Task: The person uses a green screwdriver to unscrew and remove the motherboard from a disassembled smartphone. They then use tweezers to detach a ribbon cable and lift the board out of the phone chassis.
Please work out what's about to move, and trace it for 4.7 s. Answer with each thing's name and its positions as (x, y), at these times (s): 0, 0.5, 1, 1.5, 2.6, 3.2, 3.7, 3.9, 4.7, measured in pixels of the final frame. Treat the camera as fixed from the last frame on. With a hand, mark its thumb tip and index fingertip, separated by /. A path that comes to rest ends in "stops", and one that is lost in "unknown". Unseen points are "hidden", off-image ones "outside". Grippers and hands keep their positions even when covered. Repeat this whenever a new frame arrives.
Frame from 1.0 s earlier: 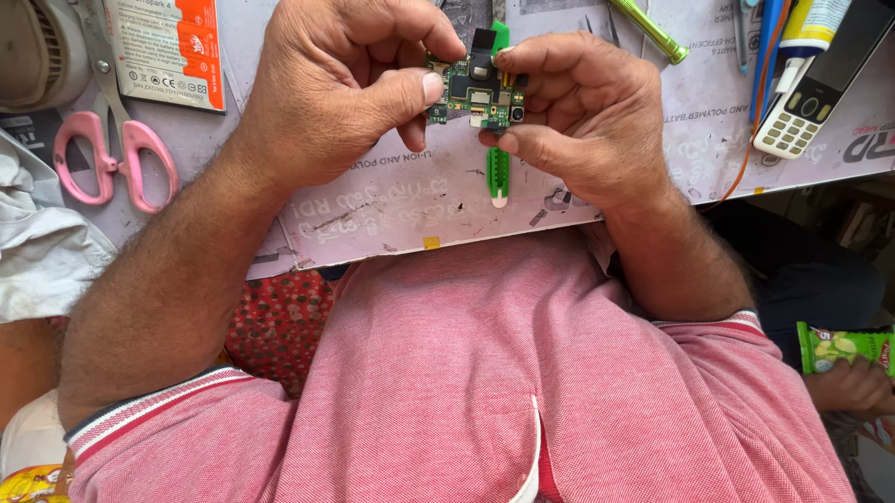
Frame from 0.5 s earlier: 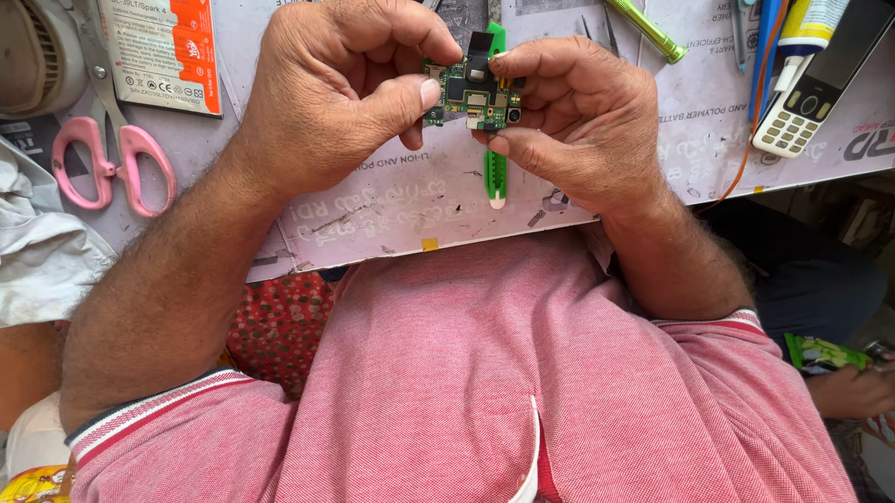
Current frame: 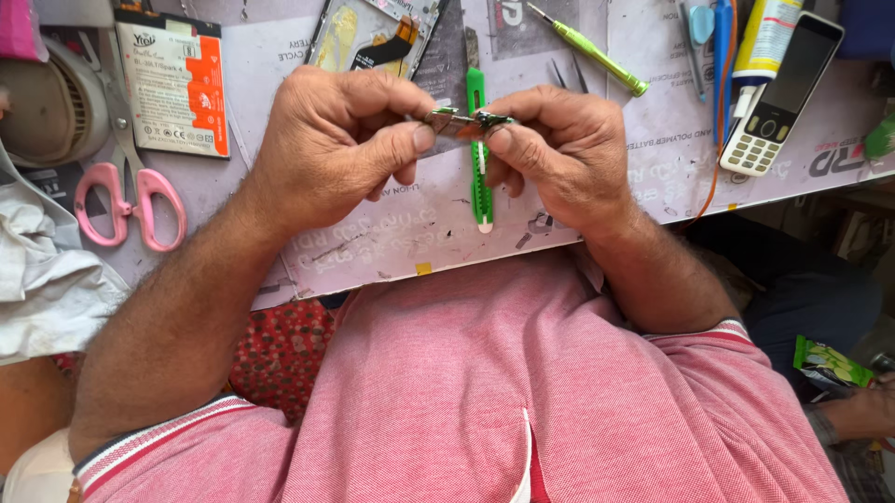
green phone motherboard: (467, 120) (458, 144) (456, 151) (470, 163) (461, 154) (459, 141) (457, 136) (457, 135) (472, 133)
left hand: (425, 136)/(436, 122) (424, 145)/(428, 140) (424, 143)/(428, 141) (433, 157)/(427, 162) (424, 136)/(424, 145) (418, 118)/(416, 133) (414, 118)/(414, 130) (415, 116)/(413, 129) (434, 123)/(431, 136)
right hand: (496, 134)/(484, 119) (492, 140)/(487, 127) (485, 150)/(487, 140) (505, 137)/(500, 149) (491, 173)/(484, 150) (502, 170)/(485, 154) (526, 147)/(491, 144) (525, 146)/(490, 143) (479, 164)/(488, 150)

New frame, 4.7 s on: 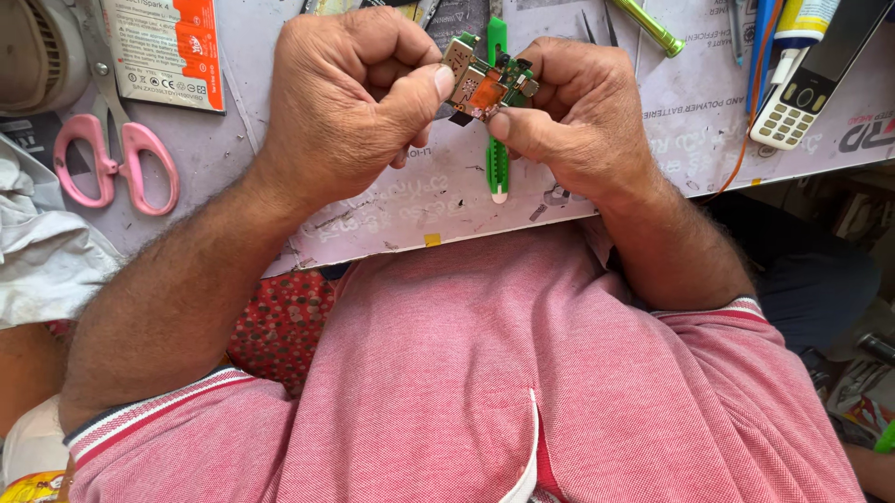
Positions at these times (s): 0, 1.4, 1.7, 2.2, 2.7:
green phone motherboard: (485, 87) (500, 113) (500, 112) (500, 116) (502, 107)
left hand: (444, 73)/(440, 88) (466, 103)/(465, 116) (463, 102)/(461, 114) (462, 101)/(461, 114) (459, 111)/(461, 111)
right hand: (492, 123)/(502, 108) (490, 101)/(495, 114) (507, 99)/(499, 113) (511, 96)/(498, 110) (497, 119)/(492, 111)

